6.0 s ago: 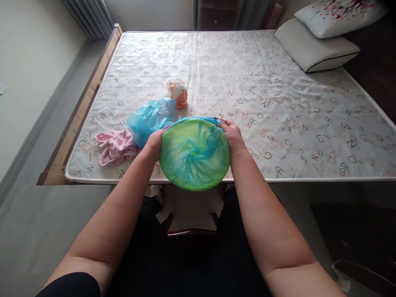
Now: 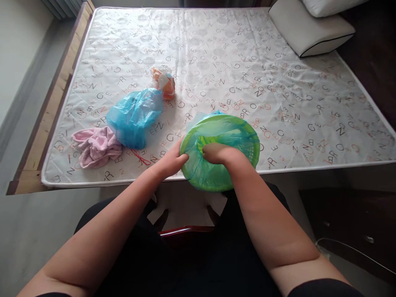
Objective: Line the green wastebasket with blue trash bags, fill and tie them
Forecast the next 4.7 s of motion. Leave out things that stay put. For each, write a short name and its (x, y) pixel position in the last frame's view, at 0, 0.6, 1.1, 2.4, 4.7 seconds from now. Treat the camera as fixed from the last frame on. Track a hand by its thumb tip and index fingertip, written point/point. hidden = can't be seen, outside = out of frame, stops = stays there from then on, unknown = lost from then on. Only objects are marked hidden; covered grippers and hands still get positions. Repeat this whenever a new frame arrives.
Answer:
right hand: (204, 157)/(205, 161) (202, 156)/(205, 160) (205, 152)/(207, 155) (196, 158)/(192, 156) (203, 155)/(199, 154)

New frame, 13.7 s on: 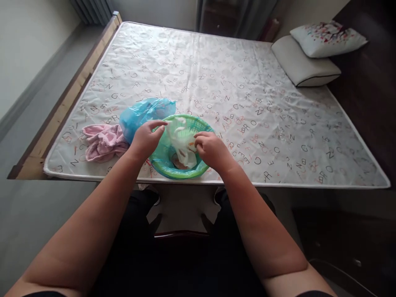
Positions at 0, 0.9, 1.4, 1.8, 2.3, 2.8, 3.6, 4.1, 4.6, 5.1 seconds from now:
green wastebasket: (182, 148) (179, 146) (190, 148) (188, 144) (214, 146) (205, 145) (219, 137) stops
blue trash bag with red drawstring: (181, 153) (175, 147) (183, 148) (187, 144) (209, 144) (204, 143) (210, 128) (215, 132) stops
clear plastic bag of orange scraps: (183, 144) (194, 150) (214, 139) stops
left hand: (165, 126)/(166, 125) (183, 156)/(184, 154) (179, 132)/(180, 127) (163, 126)/(161, 128) (182, 131)/(183, 127) (173, 122)/(179, 129) (187, 137)/(185, 137) (191, 139)/(187, 139) (180, 131)/(177, 131) (185, 128)/(181, 127)
right hand: (199, 143)/(195, 150) (205, 154)/(203, 153) (211, 156)/(208, 153) (226, 127)/(227, 127) (197, 135)/(193, 123) (220, 112)/(216, 96) (234, 122)/(234, 116) (237, 140)/(240, 138) (239, 139)/(239, 136) (239, 138)/(240, 133)

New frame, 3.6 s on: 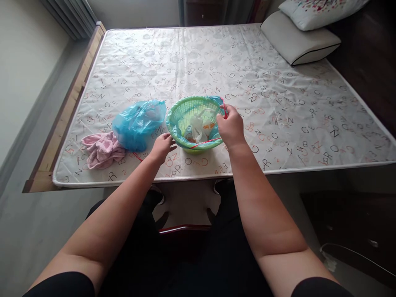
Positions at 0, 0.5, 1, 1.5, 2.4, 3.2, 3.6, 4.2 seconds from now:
blue trash bag with red drawstring: (196, 123) (205, 127) (200, 127) (199, 127) (199, 131) (179, 125) (182, 125) (188, 137)
left hand: (176, 135)/(175, 136) (180, 136)/(177, 137) (167, 130)/(165, 131) (171, 127)/(168, 126) (177, 127)/(174, 128) (135, 103)/(132, 106) (115, 95)/(126, 99) (162, 105)/(157, 108)
right hand: (219, 113)/(220, 108) (227, 132)/(231, 129) (228, 131)/(230, 127) (228, 129)/(229, 124) (216, 118)/(210, 120) (228, 91)/(212, 90) (246, 88)/(230, 74) (178, 116)/(171, 99)

